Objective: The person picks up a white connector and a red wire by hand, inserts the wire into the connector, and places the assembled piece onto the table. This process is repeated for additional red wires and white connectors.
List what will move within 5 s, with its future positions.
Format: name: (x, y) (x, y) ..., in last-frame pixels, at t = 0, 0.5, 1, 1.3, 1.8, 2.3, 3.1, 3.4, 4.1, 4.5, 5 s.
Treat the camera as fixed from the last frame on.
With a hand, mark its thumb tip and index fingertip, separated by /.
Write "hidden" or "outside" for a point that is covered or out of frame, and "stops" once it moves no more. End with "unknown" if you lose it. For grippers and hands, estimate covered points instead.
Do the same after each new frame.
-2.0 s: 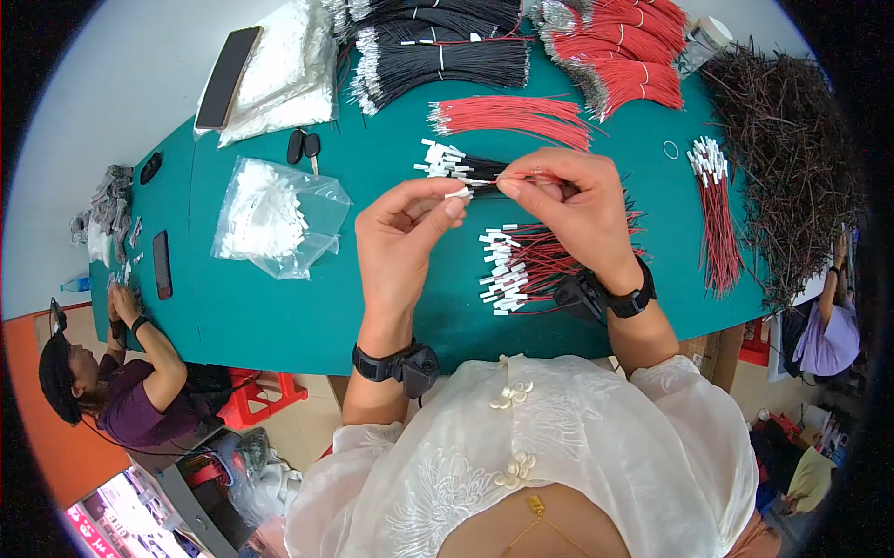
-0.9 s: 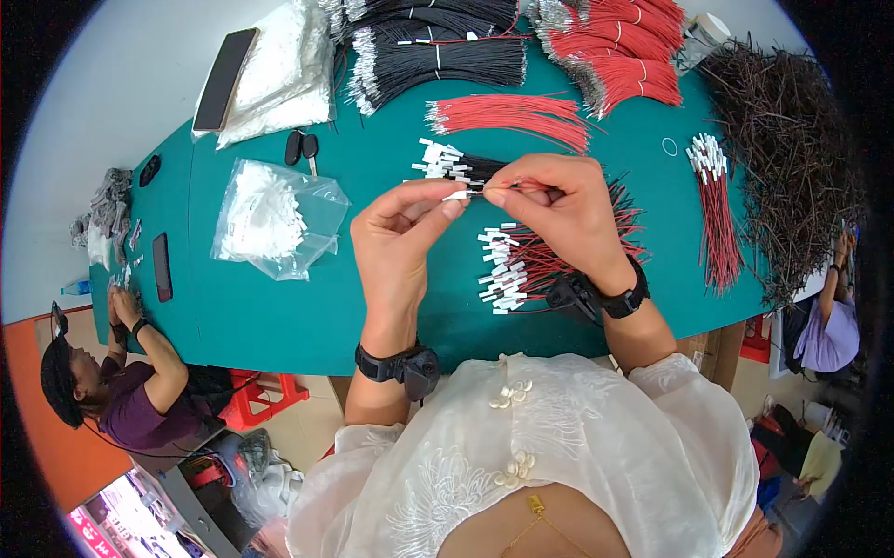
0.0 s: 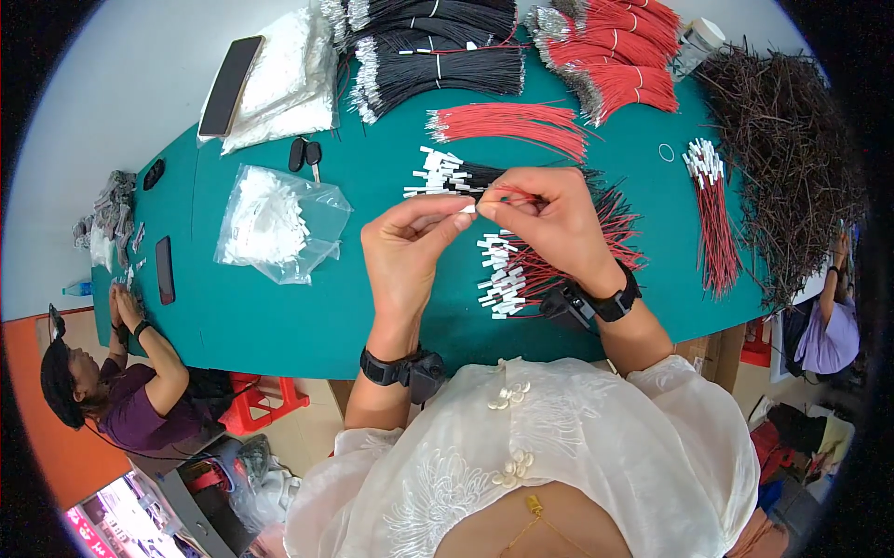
white connector with black wire: (468, 209) (490, 235) hidden hidden hidden hidden hidden hidden hidden hidden hidden
white connector with black wire: hidden hidden hidden (463, 200) (462, 201) (458, 202) (466, 212) (469, 211) (499, 241) hidden hidden
small bunch of red wires: (517, 198) (618, 146) (516, 166) (511, 185) (520, 179) (519, 191) (512, 200) (509, 201) (583, 147) (497, 188) (498, 192)
left hand: (465, 219)/(460, 199) (479, 236)/(477, 222) (449, 209)/(445, 203) (450, 201)/(451, 192) (452, 204)/(452, 189) (447, 205)/(448, 191) (457, 213)/(455, 202) (463, 211)/(461, 203) (484, 239)/(480, 225) (446, 214)/(442, 204) (447, 202)/(449, 194)
right hand: (488, 207)/(492, 202) (605, 153)/(611, 165) (523, 180)/(527, 186) (493, 199)/(498, 197) (492, 194)/(494, 192) (499, 200)/(497, 192) (492, 211)/(487, 201) (486, 211)/(484, 203) (585, 159)/(590, 163) (512, 188)/(520, 188) (486, 197)/(485, 200)

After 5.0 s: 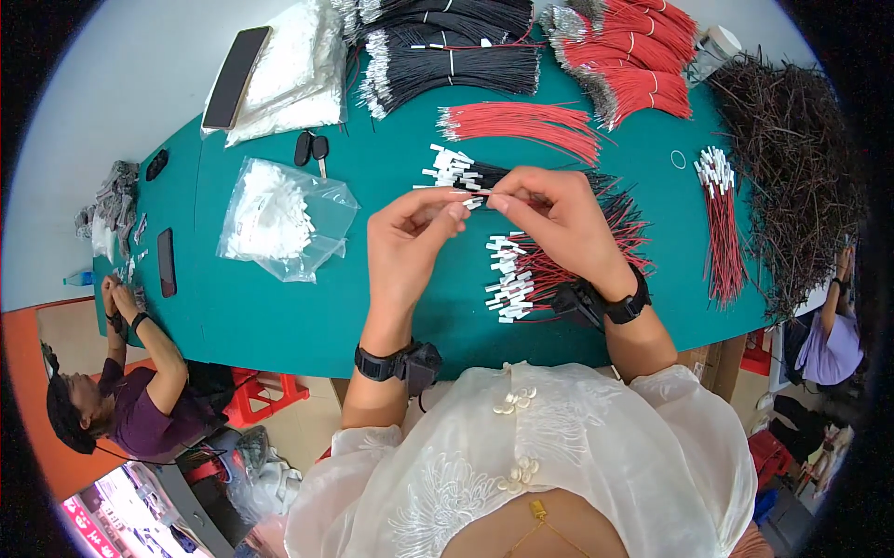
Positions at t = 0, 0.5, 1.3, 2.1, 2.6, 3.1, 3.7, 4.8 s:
white connector with black wire: (472, 204) (469, 204) (476, 202) (465, 199) (469, 203) (479, 208) (486, 210) (490, 214)
small bunch of red wires: (511, 195) (494, 198) (499, 191) (542, 185) (533, 188) (532, 196) (535, 197) (529, 212)
left hand: (458, 204)/(460, 196) (461, 206)/(462, 194) (468, 203)/(465, 196) (464, 204)/(461, 184) (469, 209)/(464, 191) (473, 214)/(469, 199) (476, 216)/(473, 202) (484, 217)/(480, 202)
right hand: (499, 201)/(498, 203) (497, 204)/(493, 217) (504, 187)/(495, 204) (513, 200)/(516, 197) (507, 204)/(510, 200) (507, 205)/(509, 199) (509, 206)/(511, 199) (504, 215)/(508, 209)

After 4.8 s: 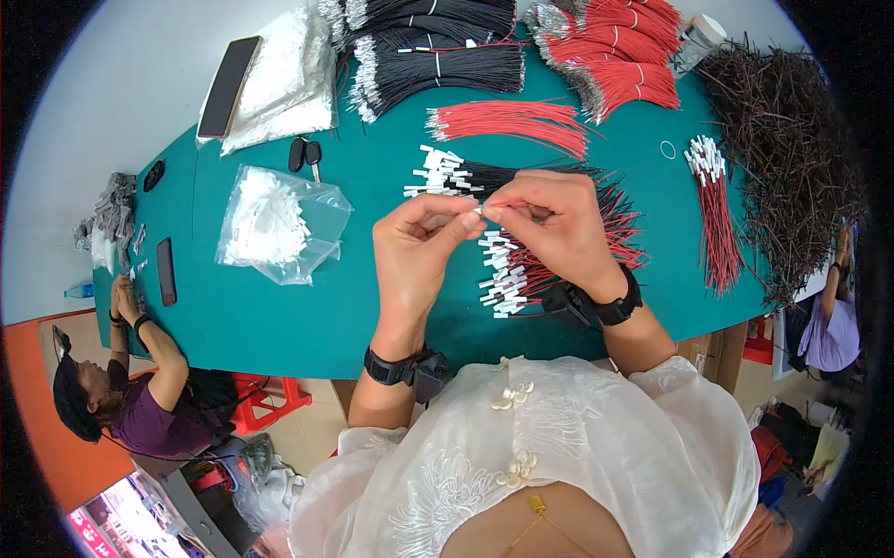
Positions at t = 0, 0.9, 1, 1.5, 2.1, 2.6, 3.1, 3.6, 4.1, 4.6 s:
white connector with black wire: hidden hidden hidden (451, 206) (460, 203) (457, 200) (461, 200) (469, 207) (474, 210) (492, 212)
small bunch of red wires: (517, 206) (524, 162) (512, 172) (513, 192) (521, 193) (522, 195) (520, 196) (515, 202) (522, 201) (531, 209)
left hand: (473, 213)/(469, 199) (458, 219)/(455, 210) (453, 216)/(451, 208) (444, 217)/(442, 207) (453, 210)/(451, 191) (445, 203)/(447, 191) (446, 200)/(452, 192) (458, 207)/(461, 201) (458, 206)/(467, 207) (483, 209)/(482, 209)
right hand: (492, 211)/(496, 204) (541, 168)/(537, 165) (530, 173)/(524, 167) (502, 196)/(500, 190) (504, 200)/(502, 188) (503, 199)/(503, 189) (501, 200)/(502, 191) (490, 208)/(494, 200) (495, 202)/(494, 201) (527, 217)/(525, 205)

